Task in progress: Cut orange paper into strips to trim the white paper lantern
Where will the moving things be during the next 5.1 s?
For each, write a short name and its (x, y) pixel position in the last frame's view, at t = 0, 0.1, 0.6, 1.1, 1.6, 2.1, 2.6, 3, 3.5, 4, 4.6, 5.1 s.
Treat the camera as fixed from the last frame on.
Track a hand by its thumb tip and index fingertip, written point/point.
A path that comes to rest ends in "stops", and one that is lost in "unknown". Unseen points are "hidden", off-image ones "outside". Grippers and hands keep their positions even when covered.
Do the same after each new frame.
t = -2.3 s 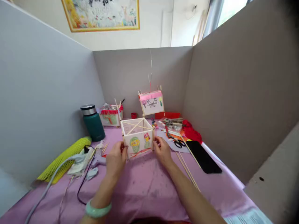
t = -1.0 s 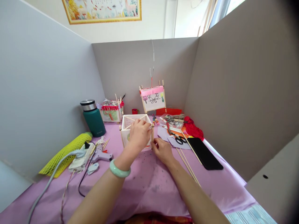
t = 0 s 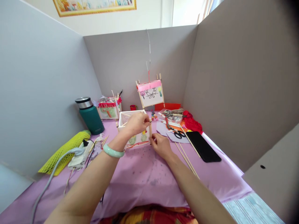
left hand: (149, 123)/(149, 124) (149, 122)/(148, 124) (117, 135)/(113, 130) (121, 139)/(122, 138) (121, 141)/(122, 142) (120, 138)/(121, 137) (118, 139)/(120, 137) (117, 136)/(119, 135) (120, 133)/(117, 130) (143, 127)/(142, 126) (126, 131)/(126, 125) (121, 128)/(121, 123)
right hand: (150, 138)/(151, 139) (150, 138)/(151, 139) (150, 141)/(152, 143) (150, 140)/(150, 141) (151, 139)/(149, 136) (148, 140)/(149, 138) (147, 141)/(149, 142) (144, 144)/(146, 144) (154, 133)/(152, 133) (158, 132)/(155, 132) (151, 137)/(149, 133) (150, 137)/(152, 139)

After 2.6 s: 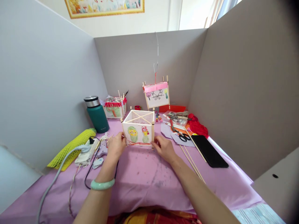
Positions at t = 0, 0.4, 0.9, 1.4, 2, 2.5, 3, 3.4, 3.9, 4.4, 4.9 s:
left hand: (124, 138)/(126, 136) (123, 136)/(125, 134) (127, 133)/(123, 130) (150, 128)/(149, 126) (133, 130)/(133, 125) (129, 128)/(128, 123) (126, 124)/(125, 122) (121, 119)/(120, 117) (119, 118)/(117, 117) (121, 121)/(120, 120) (126, 127)/(126, 124)
right hand: (152, 142)/(154, 143) (149, 145)/(152, 145) (159, 135)/(157, 135) (163, 134)/(161, 133) (157, 138)/(155, 134) (156, 138)/(157, 140) (153, 141)/(157, 145) (158, 138)/(156, 145) (164, 133)/(161, 139) (151, 145)/(153, 146) (157, 140)/(158, 142)

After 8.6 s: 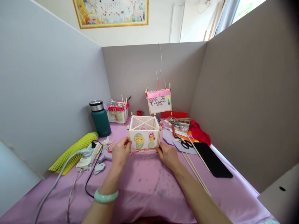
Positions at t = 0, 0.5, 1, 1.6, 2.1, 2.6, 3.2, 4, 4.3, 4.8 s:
red cloth bundle: (200, 134) (200, 134) (200, 134) (200, 134) (200, 134) (200, 134) (197, 128) (196, 129) (196, 129) (195, 133)
left hand: (130, 142)/(132, 140) (132, 145)/(131, 141) (159, 176)/(159, 177) (157, 176)/(157, 181) (159, 175)/(159, 180) (159, 175)/(159, 179) (157, 174)/(157, 179) (156, 175)/(159, 177) stops
right hand: (157, 147)/(159, 150) (164, 141)/(164, 146) (164, 148)/(165, 150) (165, 148)/(165, 148) (183, 150)/(185, 153) (192, 159)/(190, 159) (196, 136)/(198, 134) unknown

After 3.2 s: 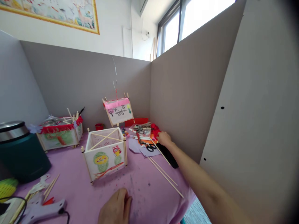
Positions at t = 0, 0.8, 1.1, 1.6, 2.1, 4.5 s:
orange paper sheet with heart cutout: (137, 122) (137, 122) (137, 122) (137, 122) (137, 122) (144, 138)
red cloth bundle: (156, 131) (156, 132) (156, 132) (156, 136) (160, 136) (160, 136)
left hand: (127, 197)/(127, 204) (126, 198)/(129, 200) (127, 198)/(129, 200) (127, 197)/(129, 201) (125, 198)/(127, 204) (120, 176)/(120, 170)

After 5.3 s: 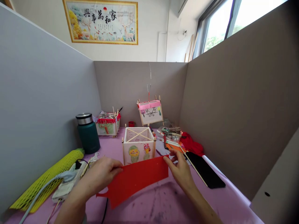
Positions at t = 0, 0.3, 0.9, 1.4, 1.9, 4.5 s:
orange paper sheet with heart cutout: (137, 179) (132, 162) (134, 174) (130, 164) (135, 183) (146, 186)
left hand: (121, 165)/(122, 174) (114, 150)/(111, 157) (116, 158)/(113, 166) (122, 150)/(124, 152) (122, 165)/(124, 168) outside/(179, 223)
right hand: (166, 157)/(167, 154) (156, 153)/(161, 162) (158, 157)/(160, 165) (157, 156)/(155, 161) (176, 154)/(174, 158) (163, 201)/(159, 199)

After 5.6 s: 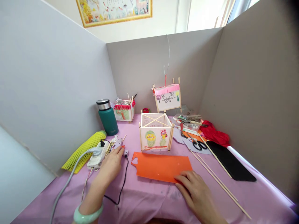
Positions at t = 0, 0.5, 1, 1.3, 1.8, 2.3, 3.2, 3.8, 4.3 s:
left hand: (116, 158)/(125, 150) (140, 144)/(143, 145) (168, 180)/(170, 180) (156, 179)/(162, 178) (165, 182)/(162, 174) (167, 171)/(169, 170) (166, 172)/(164, 173) (166, 172)/(164, 174) (165, 172)/(165, 175)
right hand: (179, 183)/(176, 180) (179, 183)/(176, 180) (180, 183)/(176, 180) (178, 181)/(176, 181) (191, 175)/(190, 178) (174, 179)/(166, 174) (173, 178)/(164, 172) (172, 179)/(163, 172) (181, 166)/(171, 165)

